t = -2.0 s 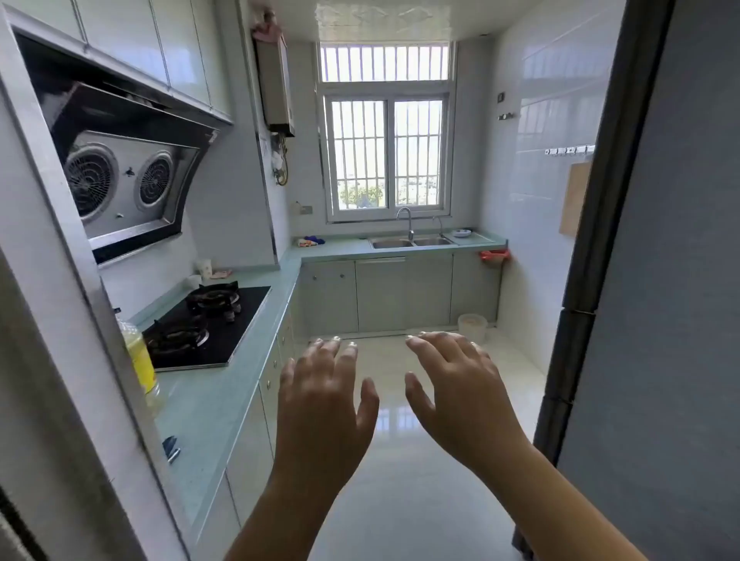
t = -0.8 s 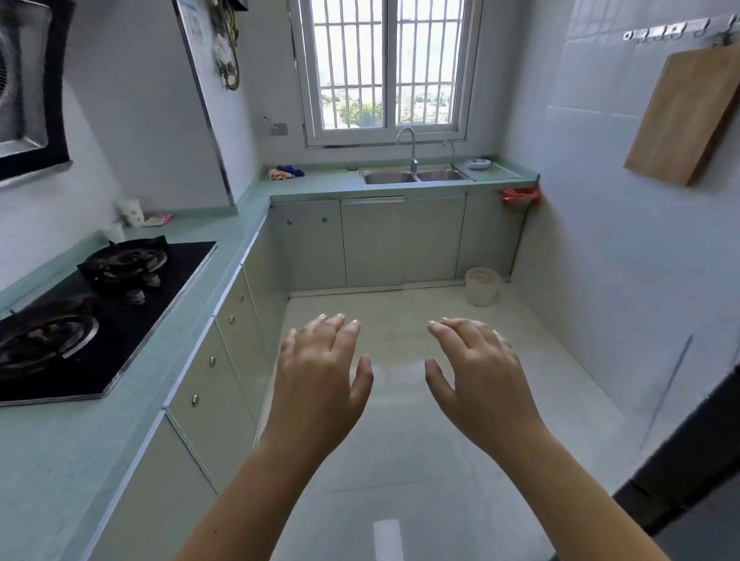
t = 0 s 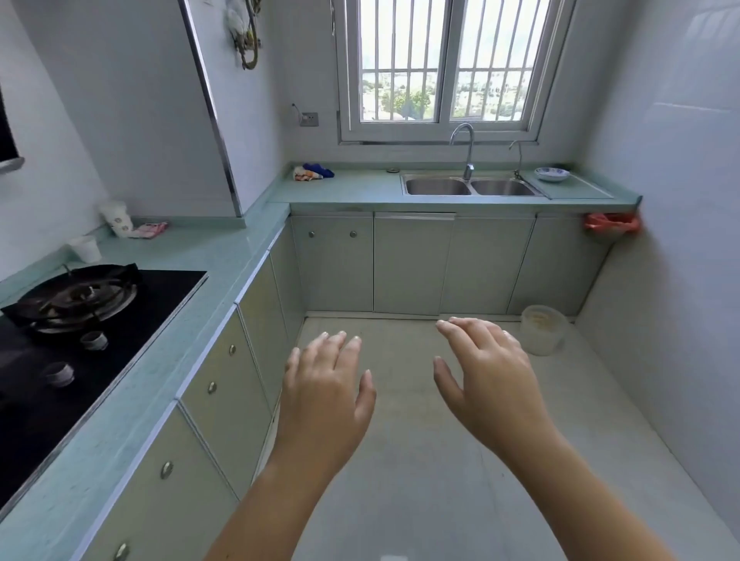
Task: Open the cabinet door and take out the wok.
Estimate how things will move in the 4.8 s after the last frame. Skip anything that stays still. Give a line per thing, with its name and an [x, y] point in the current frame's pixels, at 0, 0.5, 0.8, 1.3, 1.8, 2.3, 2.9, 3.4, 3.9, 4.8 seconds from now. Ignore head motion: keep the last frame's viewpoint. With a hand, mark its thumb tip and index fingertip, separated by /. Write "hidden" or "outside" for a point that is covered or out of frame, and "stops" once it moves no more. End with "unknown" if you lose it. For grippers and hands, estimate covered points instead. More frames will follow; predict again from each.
pale green cabinet door: [265, 324] [265, 324] [265, 324] [265, 324] [265, 324] [265, 324] [265, 324] [265, 324] [266, 308] [273, 303]
left hand: [365, 375]/[355, 354] [387, 258]/[376, 255] [362, 233]/[354, 234] [319, 205]/[310, 209] [308, 192]/[300, 197] [280, 208]/[271, 209] [273, 231]/[266, 228] [274, 245]/[267, 249] [270, 236]/[263, 245] [293, 244]/[285, 253]
right hand: [439, 356]/[442, 332] [436, 248]/[433, 241] [392, 221]/[392, 220] [337, 200]/[336, 200] [320, 186]/[317, 190] [287, 205]/[283, 204] [273, 229]/[265, 230] [269, 233]/[263, 233] [267, 235]/[263, 233] [276, 242]/[264, 238]

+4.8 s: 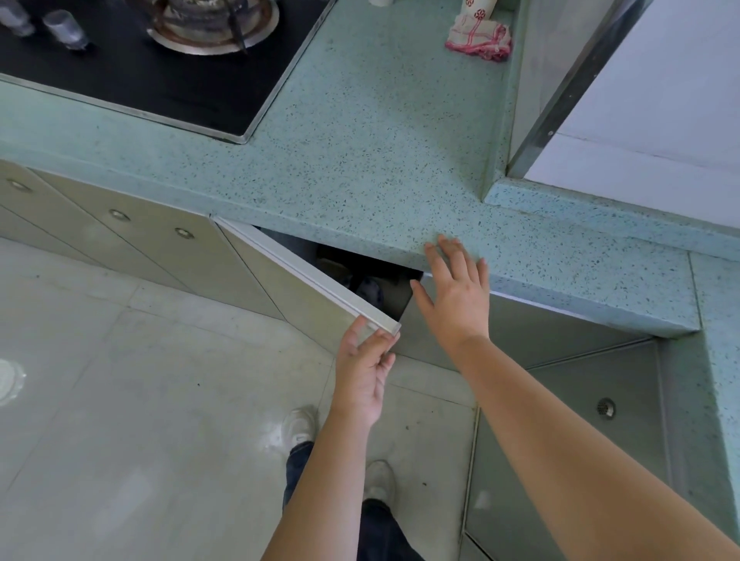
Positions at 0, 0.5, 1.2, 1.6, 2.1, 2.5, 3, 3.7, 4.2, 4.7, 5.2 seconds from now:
pale green cabinet door: [310, 298] [290, 309] [247, 328] [206, 335] [180, 338] [177, 328] [181, 339] stops
left hand: [392, 334]/[374, 313] [362, 382]/[341, 351] [220, 459]/[207, 411] [130, 484]/[102, 422] [82, 460]/[50, 407] [129, 432]/[97, 381] [274, 357]/[251, 326] [332, 311]/[323, 294] [350, 306]/[345, 292] [352, 307]/[349, 289] [352, 307]/[349, 285]
right hand: [418, 285]/[430, 253] [379, 335]/[388, 298] [288, 442]/[300, 398] [202, 464]/[218, 418] [177, 450]/[198, 396] [217, 421]/[234, 373] [311, 362]/[317, 333] [341, 307]/[347, 293] [346, 291]/[354, 283] [347, 285]/[345, 291] [349, 279]/[354, 280]

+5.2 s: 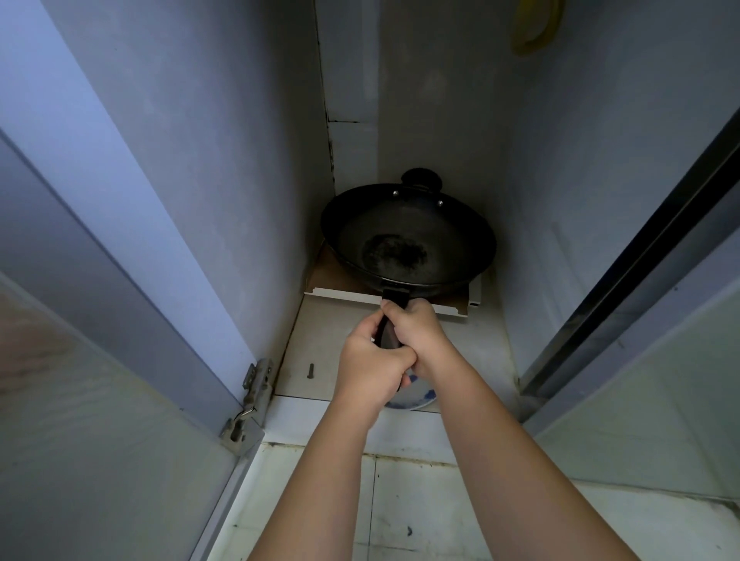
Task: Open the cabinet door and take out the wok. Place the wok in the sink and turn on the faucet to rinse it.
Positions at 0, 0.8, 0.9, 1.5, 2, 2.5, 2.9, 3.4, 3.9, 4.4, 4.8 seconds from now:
black wok with long handle: [408, 237] [399, 223] [396, 216] [395, 78] hidden hidden hidden hidden hidden hidden hidden
left hand: [408, 357]/[388, 305] [402, 380]/[377, 305] [406, 378]/[383, 298] unknown
right hand: [382, 298]/[390, 304] [367, 303]/[371, 316] [365, 300]/[369, 313] unknown

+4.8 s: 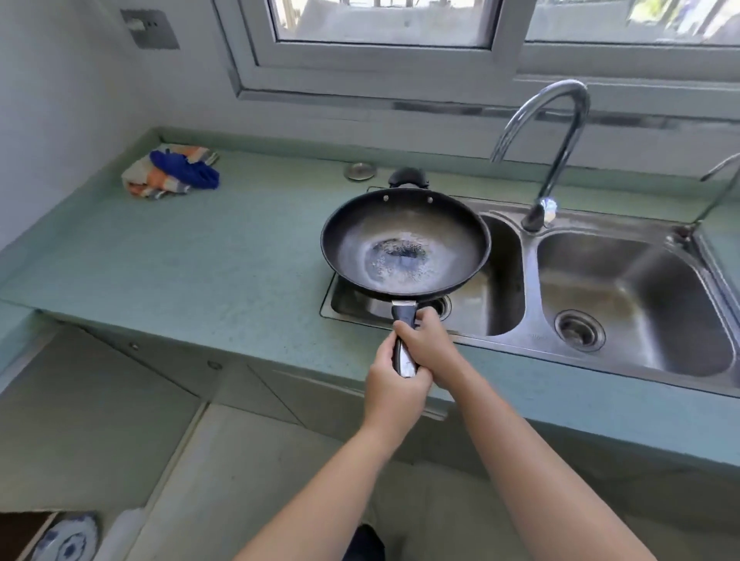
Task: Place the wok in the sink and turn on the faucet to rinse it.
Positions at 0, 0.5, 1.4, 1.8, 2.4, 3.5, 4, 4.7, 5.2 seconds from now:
black wok with long handle: [406, 243] [440, 244] stops
chrome faucet lever: [547, 212] [547, 212] [547, 212] [547, 212] [547, 212] [560, 195] [562, 193] [550, 206] [550, 206]
left hand: [424, 370]/[412, 331] [446, 356]/[432, 320] [442, 374]/[426, 339] [435, 335]/[430, 322] [482, 297]/[476, 293] [518, 253]/[506, 250] [486, 290]/[481, 267] [444, 354]/[436, 329] [447, 372]/[430, 335]
right hand: [394, 321]/[406, 321] [423, 313]/[434, 313] [427, 336]/[437, 321] [448, 334]/[461, 317] [521, 296]/[530, 281] [558, 245]/[552, 228] [554, 248]/[552, 224] [470, 333]/[474, 312] [436, 348]/[435, 339]

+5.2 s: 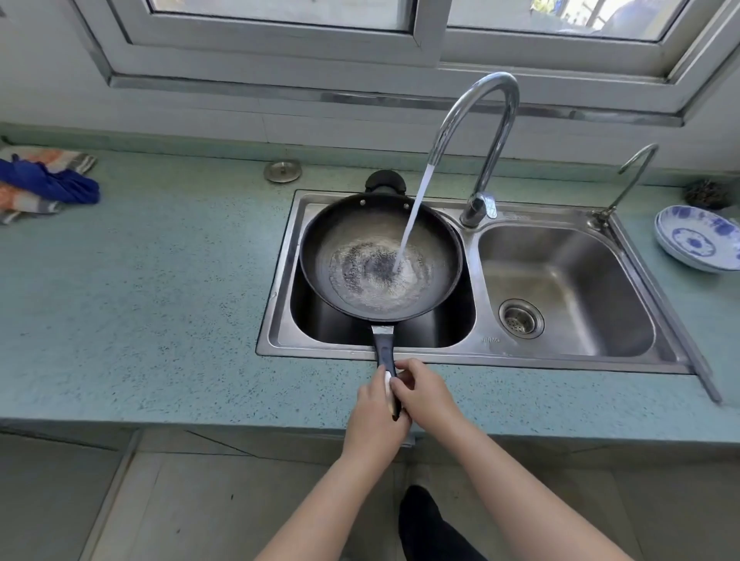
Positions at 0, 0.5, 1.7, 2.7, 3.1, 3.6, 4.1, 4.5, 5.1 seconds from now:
left hand: [408, 404]/[384, 362] [407, 395]/[380, 363] [399, 390]/[385, 358] [396, 382]/[367, 348] [396, 384]/[383, 355] [397, 384]/[398, 352] [390, 392]/[395, 355] [382, 393]/[384, 362] [364, 382]/[359, 360]
right hand: [392, 377]/[389, 364] [383, 373]/[381, 368] [376, 356]/[367, 366] [376, 356]/[370, 362] [377, 368]/[366, 368] [381, 358]/[374, 366] [380, 339]/[361, 357] [370, 342]/[354, 351] [360, 344]/[352, 351]

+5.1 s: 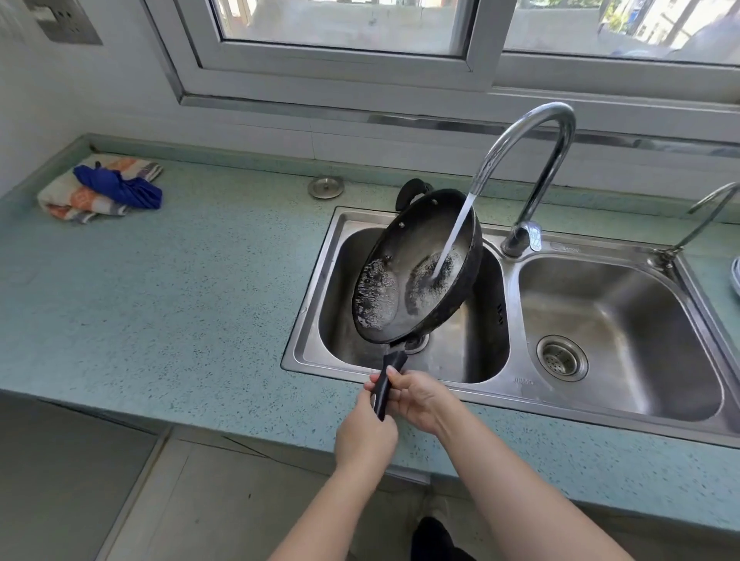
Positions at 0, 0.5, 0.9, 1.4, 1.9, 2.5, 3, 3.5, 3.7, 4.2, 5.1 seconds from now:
black wok with long handle: [417, 267] [429, 269] [456, 270] [453, 273] [439, 270] [444, 267] [460, 267] [447, 264] [438, 263] [428, 262] [429, 263]
left hand: [382, 412]/[380, 387] [392, 431]/[400, 405] [405, 439]/[420, 414] [400, 454]/[416, 429] [402, 449]/[413, 431] [408, 445]/[421, 426] [408, 442]/[423, 418] [411, 439]/[424, 416] [413, 436]/[421, 419] [412, 430]/[426, 406] [416, 431]/[426, 407]
right hand: [382, 371]/[373, 378] [389, 379]/[383, 384] [407, 381]/[406, 390] [402, 387]/[404, 392] [397, 380]/[410, 388] [403, 375]/[416, 384] [406, 376]/[413, 385] [405, 372]/[418, 382] [399, 366]/[416, 377] stops

